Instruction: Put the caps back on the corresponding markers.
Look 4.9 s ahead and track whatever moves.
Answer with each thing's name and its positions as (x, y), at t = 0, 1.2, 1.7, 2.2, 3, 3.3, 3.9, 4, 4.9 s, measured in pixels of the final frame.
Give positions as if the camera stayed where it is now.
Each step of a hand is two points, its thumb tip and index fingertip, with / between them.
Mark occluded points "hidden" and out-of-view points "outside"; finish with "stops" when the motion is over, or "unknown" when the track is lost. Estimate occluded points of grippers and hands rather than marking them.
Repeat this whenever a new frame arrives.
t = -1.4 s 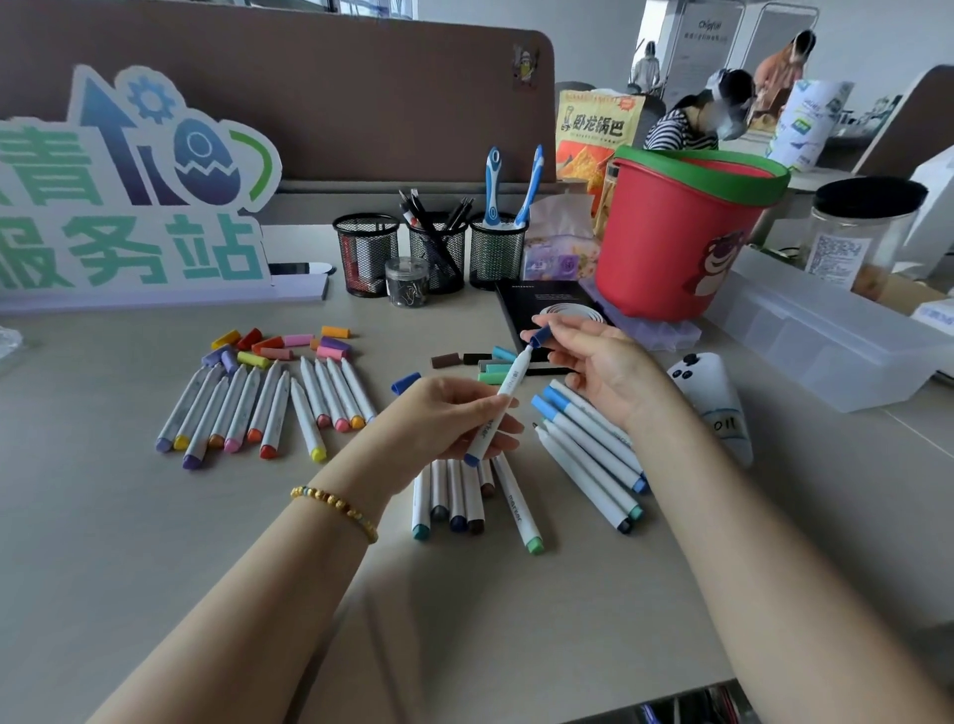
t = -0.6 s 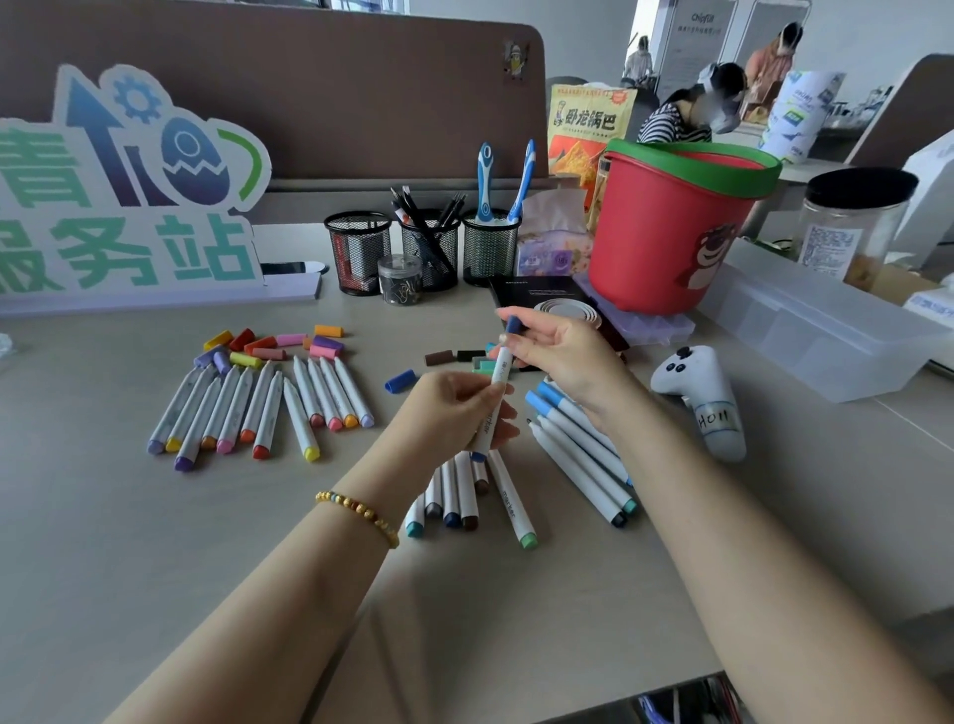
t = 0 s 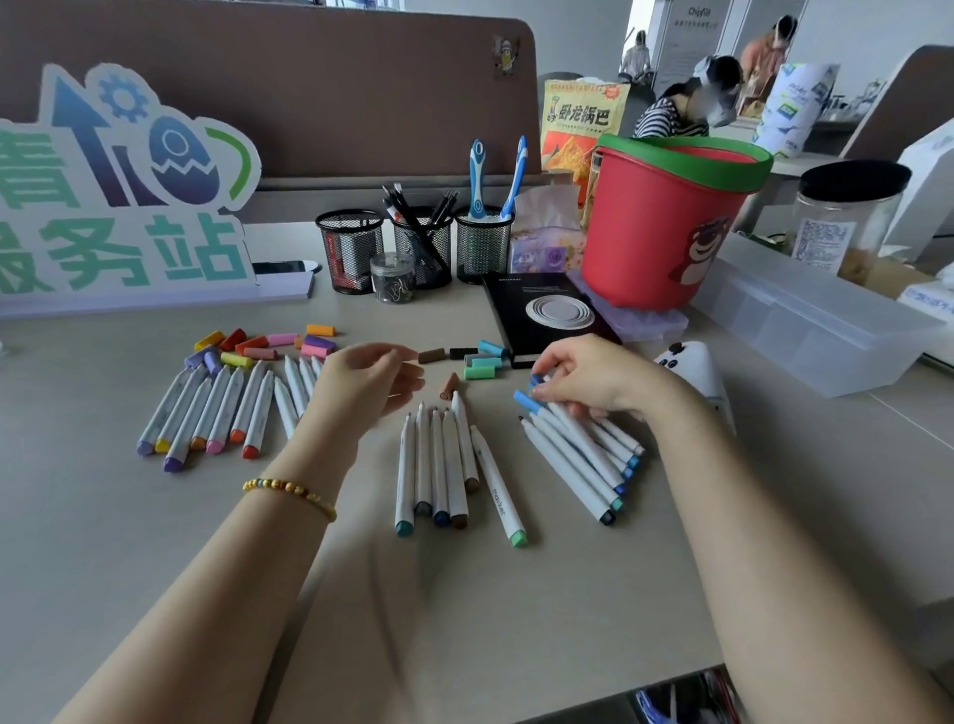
navy marker: (587, 424) (588, 451) (588, 451) hidden hidden hidden hidden hidden hidden
black marker: (566, 472) (551, 505) (551, 450) (450, 342) (380, 353) (406, 352) (439, 379) (438, 382) (358, 412)
black marker cap: (464, 354) (464, 354) (464, 354) hidden hidden (474, 312) (505, 325) (500, 330) (385, 363)
left hand: (394, 353)/(418, 356) (386, 354)/(407, 353) (412, 354)/(437, 354) (470, 356)/(479, 370) (397, 348)/(417, 362) (418, 352)/(439, 362) (444, 377)/(472, 390) (446, 378)/(473, 392) (388, 385)/(374, 424)
right hand: (531, 392)/(533, 382) (499, 446)/(531, 441) (497, 393)/(524, 413) (475, 271)/(471, 299) (448, 341)/(454, 336) (481, 309)/(472, 310) (512, 305)/(500, 319) (501, 309)/(489, 326) (497, 321)/(473, 317)

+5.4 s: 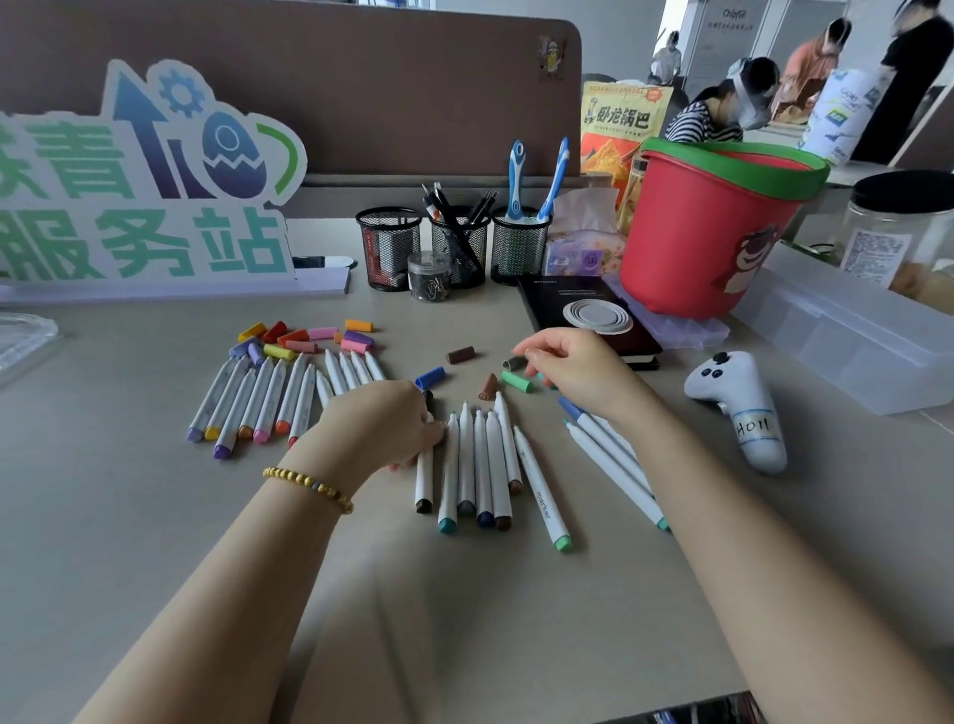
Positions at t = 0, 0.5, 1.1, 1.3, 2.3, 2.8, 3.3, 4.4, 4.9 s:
black marker cap: (429, 400) (450, 403) (450, 403) (450, 403) (450, 403) (450, 403) (450, 403) hidden hidden
dark brown marker: (498, 470) (498, 470) (498, 470) (509, 473) (519, 381) (441, 328) (396, 341) (470, 381) (463, 390)
dark brown marker cap: (461, 354) (461, 354) (461, 354) (461, 354) (461, 354) (461, 354) (461, 354) (531, 328) (507, 340)
light green marker: (541, 488) (552, 489) (561, 452) stops
left hand: (442, 419)/(413, 443) (462, 413)/(427, 443) (457, 405)/(429, 420) (487, 426)/(465, 420) (468, 357)/(481, 388) (448, 341)/(464, 345) (408, 331)/(428, 342) (486, 370)/(498, 399) (483, 368)/(490, 406)
right hand: (529, 351)/(510, 355) (532, 434)/(561, 455) (524, 415)/(551, 425) (487, 429)/(517, 441) (514, 359)/(522, 378) (551, 327)/(543, 327) (479, 347)/(456, 332) (539, 321)/(525, 314) (511, 322)/(497, 319)

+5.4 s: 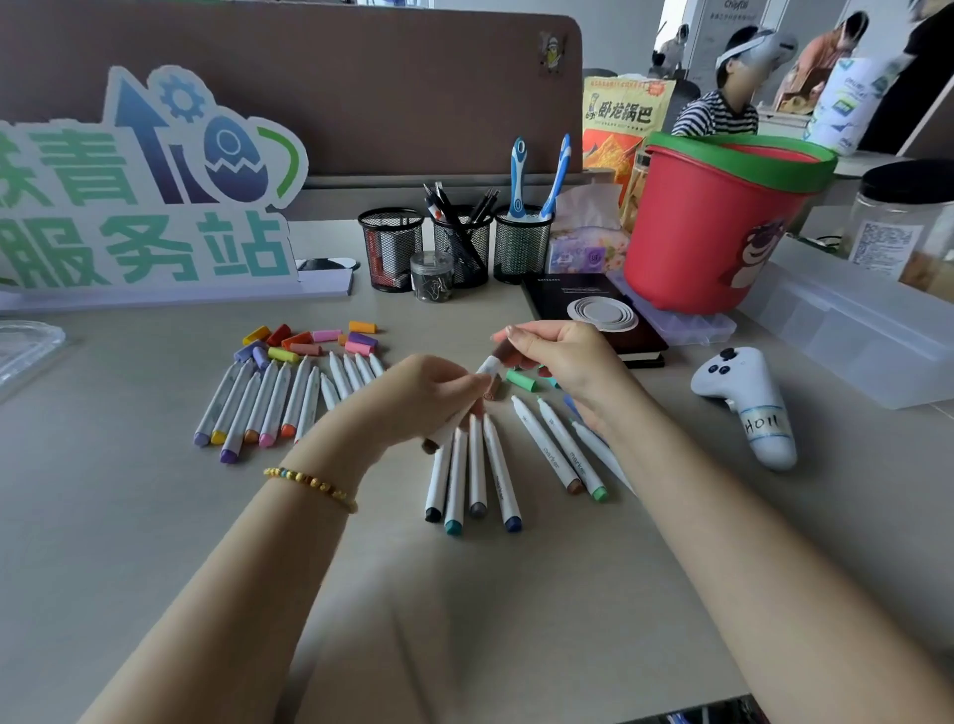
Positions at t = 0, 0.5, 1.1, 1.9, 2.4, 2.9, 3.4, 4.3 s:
dark brown marker: (462, 402) (439, 458) (435, 471) stops
dark brown marker cap: (502, 349) (449, 404) hidden hidden hidden hidden hidden hidden
light brown marker: (546, 443) (546, 443) (541, 367) (442, 340) (456, 351) (484, 378) (474, 388) (456, 427)
light brown marker cap: (493, 387) (493, 387) (493, 387) (516, 349) (531, 324) (542, 325) (514, 339) (483, 371)
left hand: (488, 373)/(485, 418) (457, 417)/(422, 438) (467, 359)/(464, 390) (442, 345)/(464, 365) (457, 348)/(482, 367) (489, 373)/(506, 393) (485, 368)/(499, 403) (473, 387)/(452, 426)
right hand: (507, 332)/(491, 336) (527, 380)/(525, 393) (531, 348)/(544, 371) (496, 380)/(481, 374) (525, 333)/(514, 308) (548, 319)/(545, 310) (523, 326)/(509, 319) (581, 306)/(558, 295)

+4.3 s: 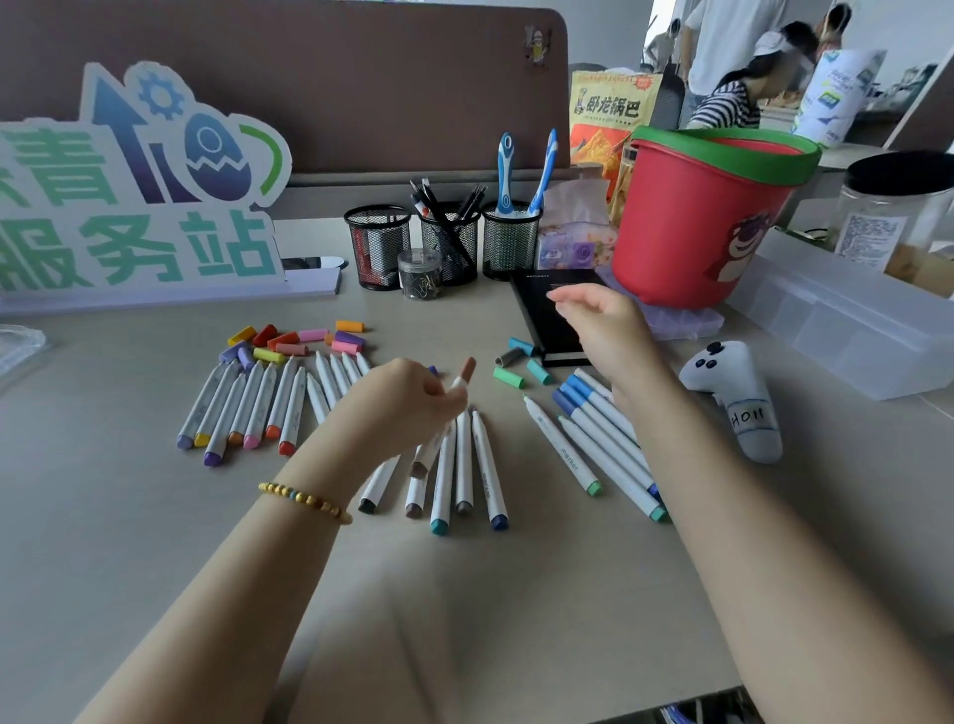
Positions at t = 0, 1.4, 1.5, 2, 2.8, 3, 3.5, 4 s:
light brown marker: (438, 425) (412, 489) stops
teal marker: (444, 478) (452, 466) (451, 465) (444, 460) (478, 384) (478, 387) (467, 390) (440, 425)
teal marker cap: (522, 346) (522, 346) (522, 346) (512, 342) (531, 322) (524, 328) (505, 334) (477, 360)
left hand: (459, 385)/(438, 425) (487, 427)/(444, 437) (480, 421)/(440, 435) (472, 427)/(445, 436) (486, 366)/(504, 376) (488, 369)/(504, 380) (482, 363)/(504, 376) (470, 369)/(459, 413)
right hand: (567, 302)/(544, 291) (531, 351)/(530, 346) (540, 327)/(538, 320) (538, 339)/(529, 323) (536, 315)/(528, 308) (530, 315)/(516, 311) (516, 322)/(496, 313) (551, 318)/(531, 321)

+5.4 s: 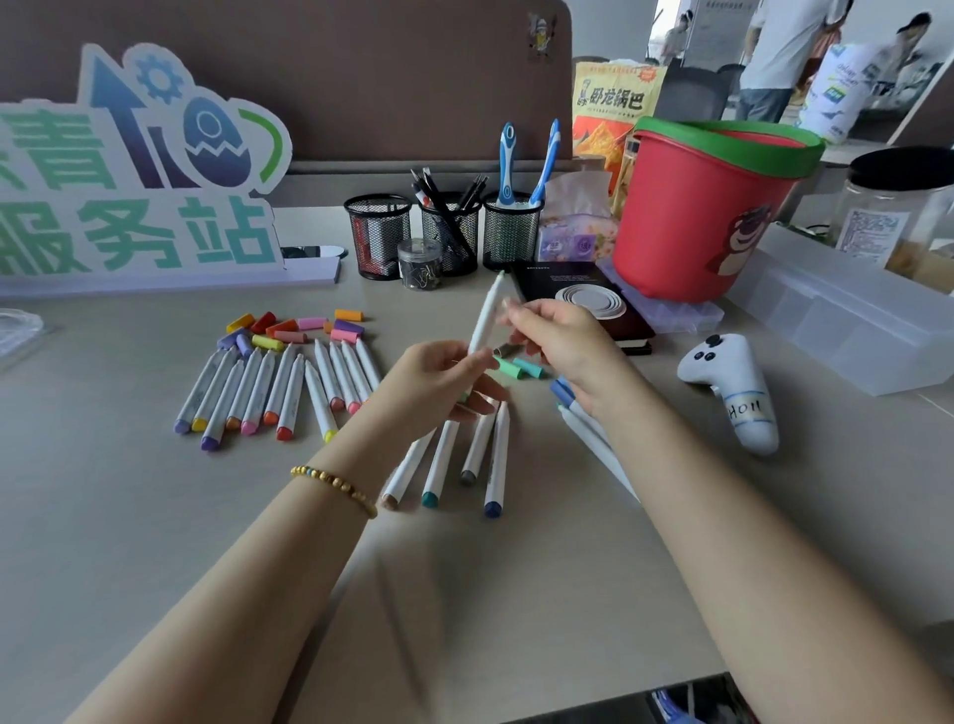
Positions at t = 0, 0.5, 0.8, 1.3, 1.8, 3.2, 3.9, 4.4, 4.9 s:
light green marker: (481, 336) (453, 321) (464, 321) (513, 357) (498, 362) (454, 444) (452, 452) stops
light green marker cap: (507, 367) (497, 368) (550, 301) (559, 311) (531, 316) (471, 385) stops
mint marker: (599, 452) (599, 452) (599, 452) (599, 452) (599, 452) (599, 452) (599, 452) (599, 452) (631, 483)
mint marker cap: (528, 367) (528, 367) (528, 367) (528, 367) (528, 367) (528, 367) (519, 373) (623, 331) (612, 340)
left hand: (489, 348)/(501, 366) (454, 323)/(474, 352) (472, 311)/(487, 326) (520, 349)/(531, 372) (506, 354)/(532, 368) (477, 396)/(459, 395) (424, 370)/(426, 369) (548, 391)/(531, 400) (608, 430)/(568, 449)
right hand: (500, 306)/(497, 329) (493, 360)/(504, 352) (546, 298)/(537, 289) (565, 300)/(559, 303) (540, 304)/(520, 302) (555, 337)/(541, 336) (513, 365)/(522, 359) (625, 328)/(613, 319) (609, 321)/(610, 326)

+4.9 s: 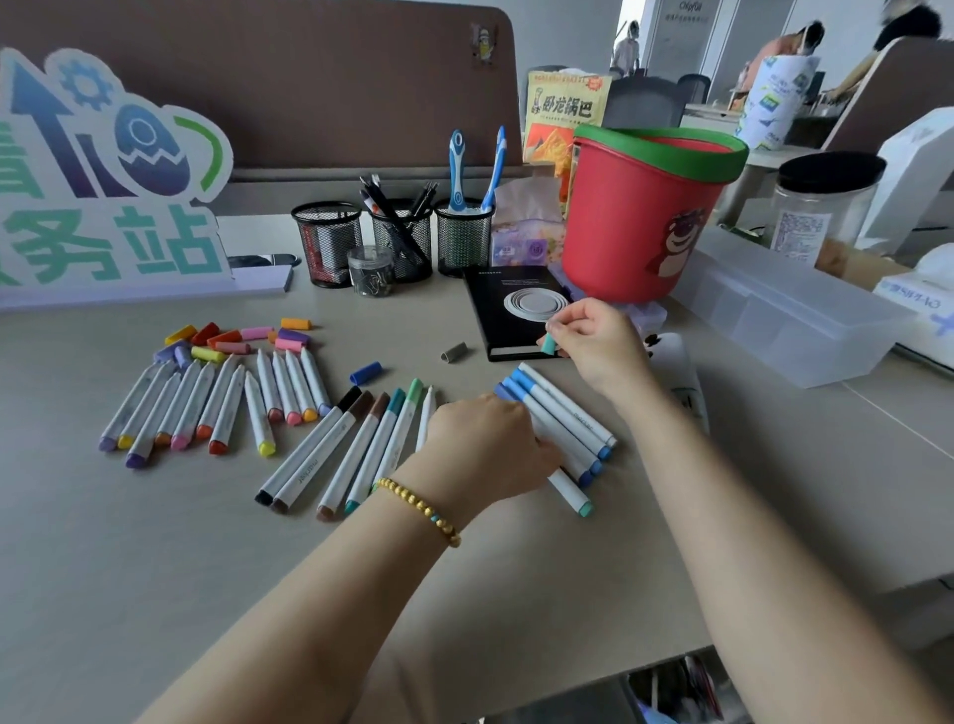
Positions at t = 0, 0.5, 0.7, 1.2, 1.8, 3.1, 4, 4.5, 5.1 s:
mint marker: (563, 482) (468, 389) (395, 357) (401, 386) (406, 383) (394, 452) (376, 461) stops
mint marker cap: (550, 342) (510, 306) (471, 302) (460, 329) (448, 332) (432, 395) (424, 393) hidden hidden
blue marker: (414, 471) (414, 471) (414, 471) (414, 471) (414, 471) (414, 471) (344, 367) (280, 353) (398, 388)
blue marker cap: (365, 372) (365, 372) hidden hidden hidden hidden hidden (359, 373) (481, 325)
left hand: (546, 431)/(506, 451) (483, 350)/(470, 388) (411, 316)/(434, 356) (427, 360)/(455, 372) (429, 358)/(452, 373) (432, 392)/(391, 415) (381, 342)/(378, 376) (318, 326)/(334, 343) (445, 374)/(456, 387)
right hand: (550, 323)/(550, 328) (524, 292)/(509, 289) (485, 295)/(475, 288) (477, 317)/(465, 315) (459, 317)/(452, 319) (482, 332)/(461, 332) (488, 327)/(471, 330) (358, 375)/(356, 367) (494, 305)/(474, 317)

